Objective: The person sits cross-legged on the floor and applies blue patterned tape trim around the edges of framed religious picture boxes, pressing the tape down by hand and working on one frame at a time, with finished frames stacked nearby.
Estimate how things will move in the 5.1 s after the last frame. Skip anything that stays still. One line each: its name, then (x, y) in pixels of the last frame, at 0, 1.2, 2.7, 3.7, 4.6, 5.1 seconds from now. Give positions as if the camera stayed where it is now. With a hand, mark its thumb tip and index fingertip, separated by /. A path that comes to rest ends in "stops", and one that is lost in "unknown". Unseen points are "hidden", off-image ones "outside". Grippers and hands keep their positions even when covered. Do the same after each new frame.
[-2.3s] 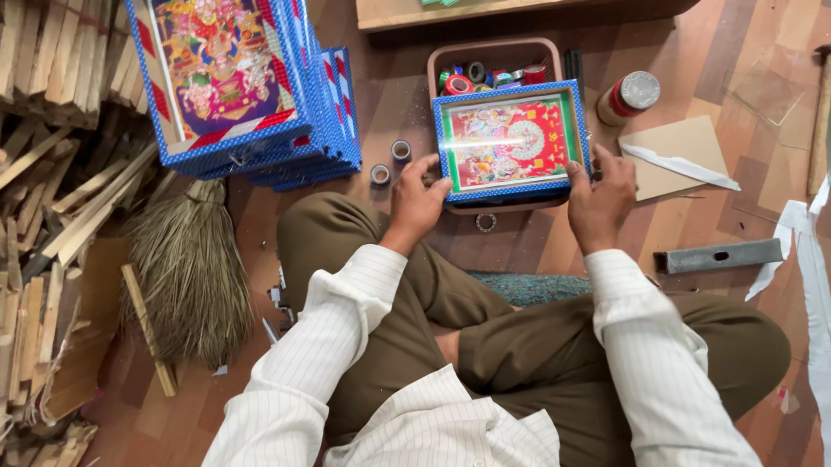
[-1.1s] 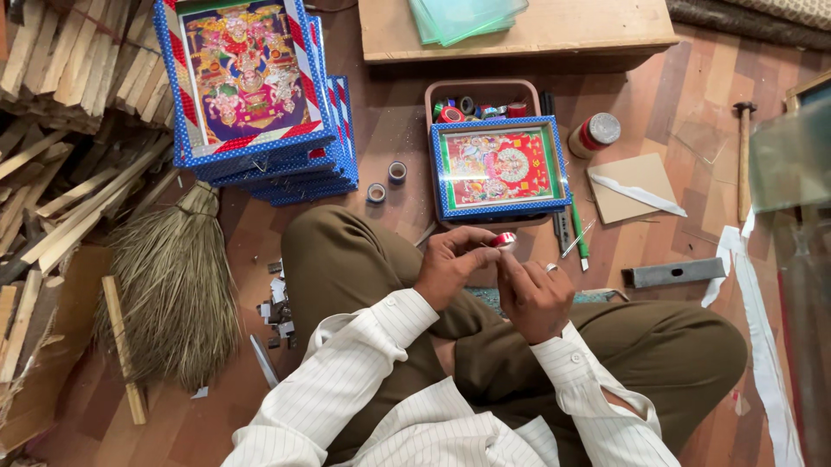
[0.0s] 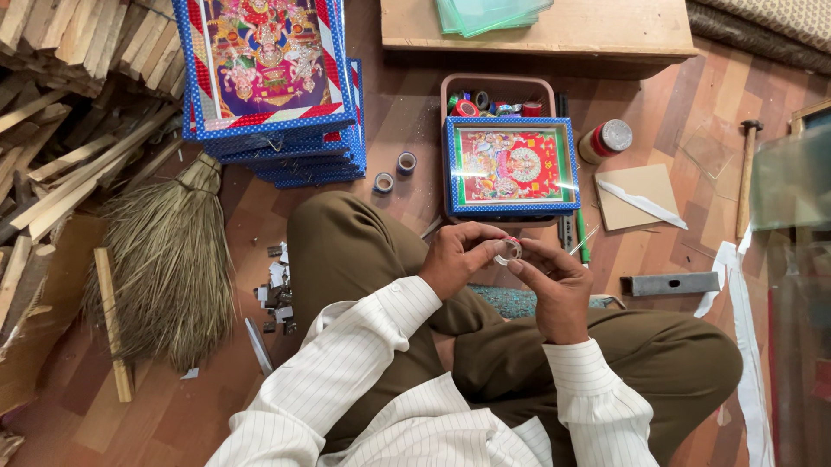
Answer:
right hand: (515, 265)/(524, 242) (516, 274)/(519, 260) (510, 268)/(516, 268) (519, 261)/(520, 251) (520, 260)/(519, 249) (519, 261)/(520, 258)

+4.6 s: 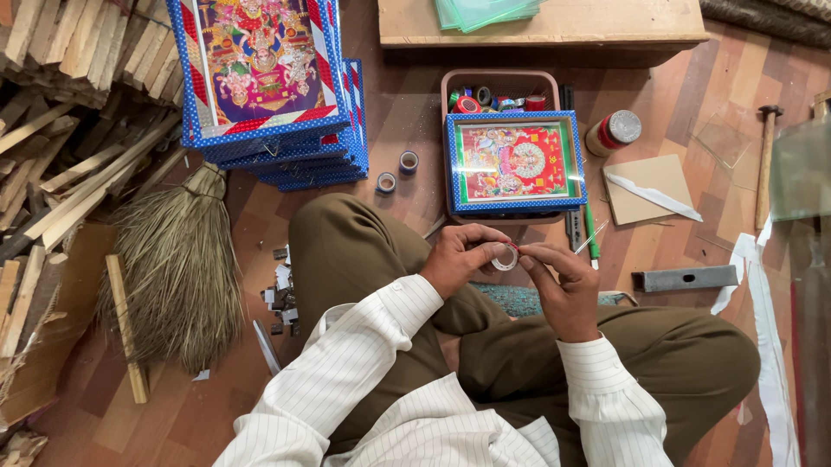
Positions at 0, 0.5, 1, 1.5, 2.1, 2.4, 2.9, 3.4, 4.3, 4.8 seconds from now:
red and silver striped tape roll: (504, 257) (504, 257) (502, 257) (480, 230) hidden hidden hidden hidden hidden hidden
left hand: (500, 246)/(506, 241) (501, 250)/(500, 236) (508, 268)/(495, 266) (491, 239)/(481, 234) (455, 207)/(430, 219) (453, 208)/(435, 205) (455, 208)/(438, 206) stops
right hand: (525, 258)/(525, 246) (525, 258)/(527, 256) (524, 259)/(516, 259) (536, 230)/(533, 229) (569, 204)/(571, 207) (571, 203)/(572, 206) (574, 204)/(579, 201) stops

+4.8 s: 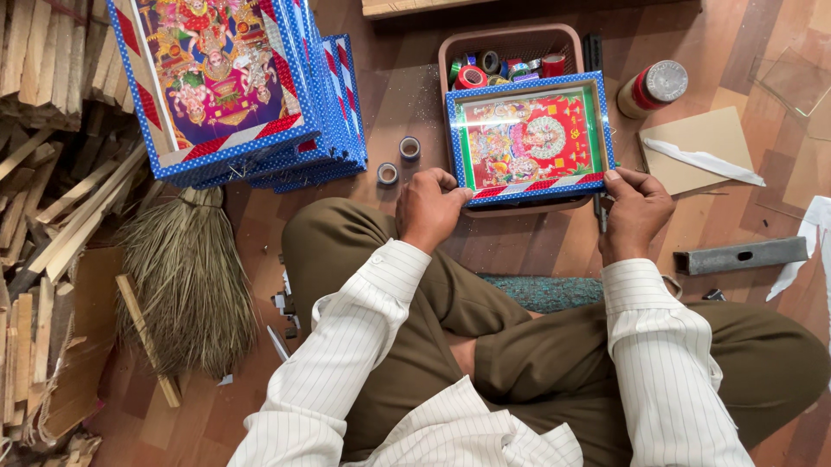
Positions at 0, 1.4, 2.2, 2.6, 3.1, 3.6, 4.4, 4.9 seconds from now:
blue-edged picture frame with red deity print: (530, 137) (530, 137) (530, 137) (530, 137) (530, 137) (529, 138) (509, 158) (519, 143)
red and silver striped tape roll: hidden hidden hidden hidden (470, 188) hidden hidden (505, 226)
thin metal cutter blade: hidden (618, 216) (481, 210) (476, 198) (474, 197) (595, 221) hidden hidden
left hand: (469, 192)/(455, 188) (469, 187)/(451, 184) (471, 184)/(464, 181) (472, 180)/(467, 181) (467, 173)/(469, 180) (477, 124)/(460, 126) (470, 181)/(455, 181) (506, 235)/(493, 180)
right hand: (611, 171)/(615, 170) (631, 209)/(632, 211) (495, 210)/(497, 192) (485, 201)/(483, 187) (481, 197)/(484, 186) (589, 220)/(596, 216) (540, 208)/(564, 182) (572, 218)/(568, 207)

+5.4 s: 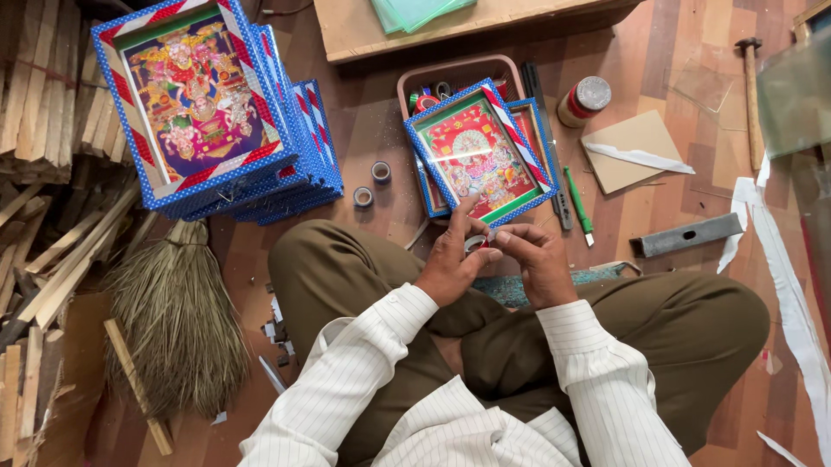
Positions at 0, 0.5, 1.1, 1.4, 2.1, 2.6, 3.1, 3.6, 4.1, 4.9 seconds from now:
thin metal cutter blade: hidden hidden hidden hidden (533, 231) (533, 231) (533, 231) (533, 231) (535, 234) (504, 245)
left hand: (496, 255)/(476, 196) (478, 232)/(454, 248) (477, 229)/(457, 249) (478, 230)/(456, 250) (472, 229)/(458, 233) (470, 229)/(454, 232) (468, 224)/(453, 225) (468, 225)/(453, 223) (471, 222)/(460, 220) (466, 222)/(460, 224)
right hand: (507, 236)/(501, 233) (544, 198)/(549, 198) (550, 191)/(554, 190) (551, 191)/(554, 190) (548, 191)/(555, 184) (541, 189)/(551, 188) (479, 219)/(529, 210) (527, 232)/(531, 239) (537, 228)/(532, 233) (511, 235)/(510, 225)

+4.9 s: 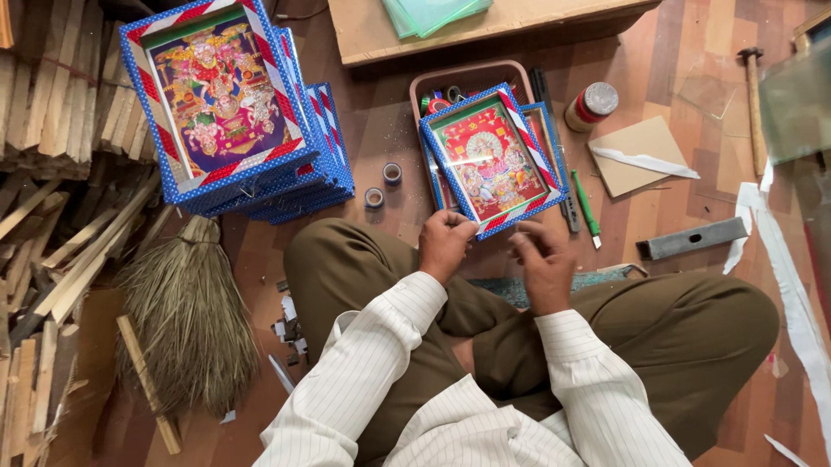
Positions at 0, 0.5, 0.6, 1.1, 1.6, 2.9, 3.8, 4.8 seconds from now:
red and silver striped tape roll: hidden (472, 231) (471, 232) (465, 232) (458, 231) (433, 231) (486, 247) hidden
thin metal cutter blade: (513, 246) (480, 229) (481, 229) (478, 234) (476, 229) hidden hidden hidden
left hand: (474, 225)/(468, 226) (473, 226)/(466, 225) (473, 224)/(468, 223) (475, 222)/(467, 222) (461, 211)/(460, 217) (432, 199)/(425, 200) (506, 255)/(480, 197) (476, 222)/(459, 241)
right hand: (519, 237)/(518, 228) (490, 243)/(485, 226) (489, 242)/(484, 227) (487, 241)/(484, 228) (490, 242)/(483, 227) (545, 195)/(546, 175) (523, 237)/(508, 230) (580, 164)/(578, 168)

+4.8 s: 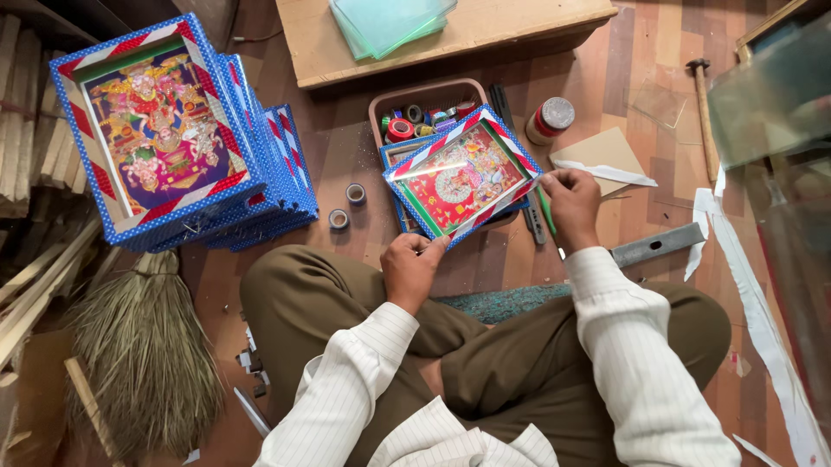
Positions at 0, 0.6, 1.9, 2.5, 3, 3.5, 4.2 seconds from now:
left hand: (444, 238)/(428, 258) (448, 242)/(428, 261) (442, 241)/(428, 243) (443, 240)/(431, 243) (445, 235)/(434, 238) stops
right hand: (544, 175)/(543, 179) (541, 174)/(542, 177) (537, 174)/(542, 166) (537, 166)/(543, 164) (453, 228)/(523, 198) (508, 228)/(523, 238) (535, 232)/(559, 209)

